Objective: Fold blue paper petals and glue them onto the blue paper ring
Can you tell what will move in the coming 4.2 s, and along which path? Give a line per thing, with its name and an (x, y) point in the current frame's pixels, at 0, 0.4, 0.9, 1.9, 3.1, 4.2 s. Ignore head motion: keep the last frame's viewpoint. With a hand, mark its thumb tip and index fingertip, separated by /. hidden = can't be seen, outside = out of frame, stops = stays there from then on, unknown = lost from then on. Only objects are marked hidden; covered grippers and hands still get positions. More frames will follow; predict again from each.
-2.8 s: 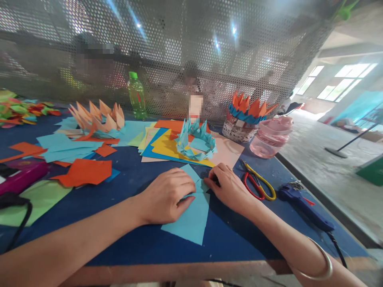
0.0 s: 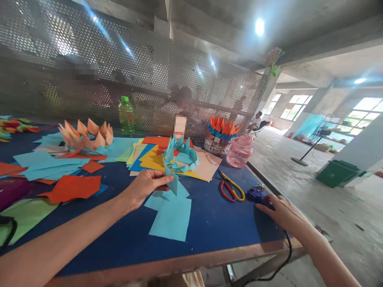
folded light blue paper petal: (173, 183) (171, 181) (161, 169) (161, 168) stops
dark blue hot glue gun: (261, 198) (262, 185) (189, 176) (185, 189) stops
left hand: (176, 178)/(173, 182) (174, 175)/(169, 182) (165, 165)/(164, 169) (165, 166)/(163, 171) (165, 167)/(164, 172) (162, 163)/(162, 167)
right hand: (258, 202)/(263, 200) (261, 192)/(263, 185) (190, 186)/(191, 187) (187, 199)/(190, 201) (186, 200)/(192, 203) (188, 202)/(193, 204)

